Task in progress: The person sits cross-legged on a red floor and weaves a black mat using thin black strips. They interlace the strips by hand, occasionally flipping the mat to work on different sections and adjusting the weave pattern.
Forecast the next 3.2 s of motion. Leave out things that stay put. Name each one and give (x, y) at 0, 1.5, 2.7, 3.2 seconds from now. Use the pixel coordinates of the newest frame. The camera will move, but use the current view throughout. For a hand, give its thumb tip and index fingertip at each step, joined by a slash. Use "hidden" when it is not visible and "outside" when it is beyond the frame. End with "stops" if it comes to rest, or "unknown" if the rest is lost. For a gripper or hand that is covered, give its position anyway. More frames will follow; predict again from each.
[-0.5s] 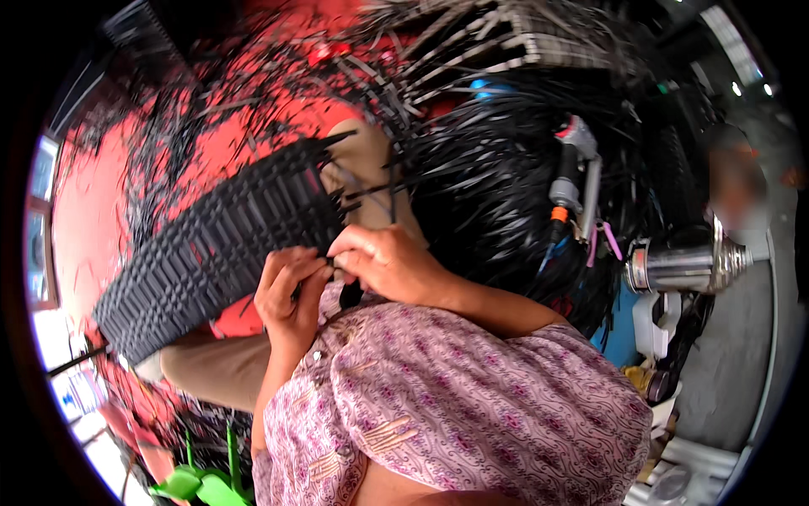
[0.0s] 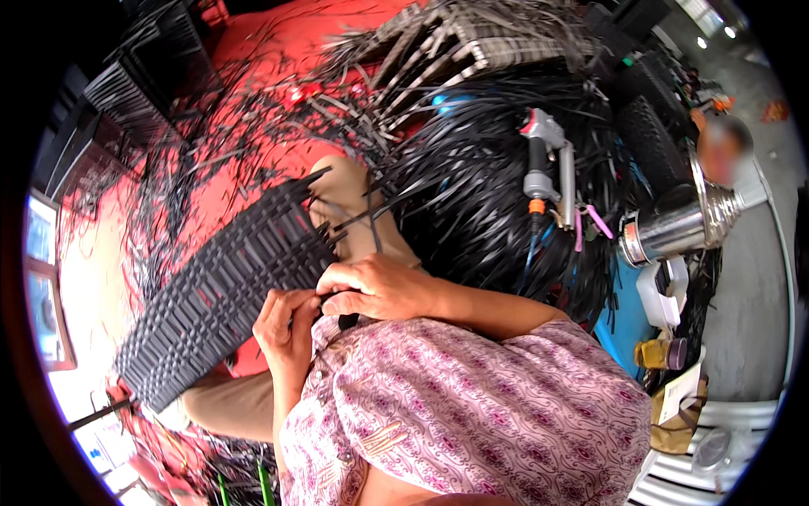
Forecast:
thin black strip: (321, 299) (324, 293) (304, 230) (301, 234)
left hand: (311, 301)/(310, 295) (318, 294)/(317, 299) (295, 236)/(286, 230) (295, 240)/(287, 232)
right hand: (329, 305)/(330, 292) (330, 294)/(331, 288) (311, 224)/(314, 219) (305, 231)/(312, 227)

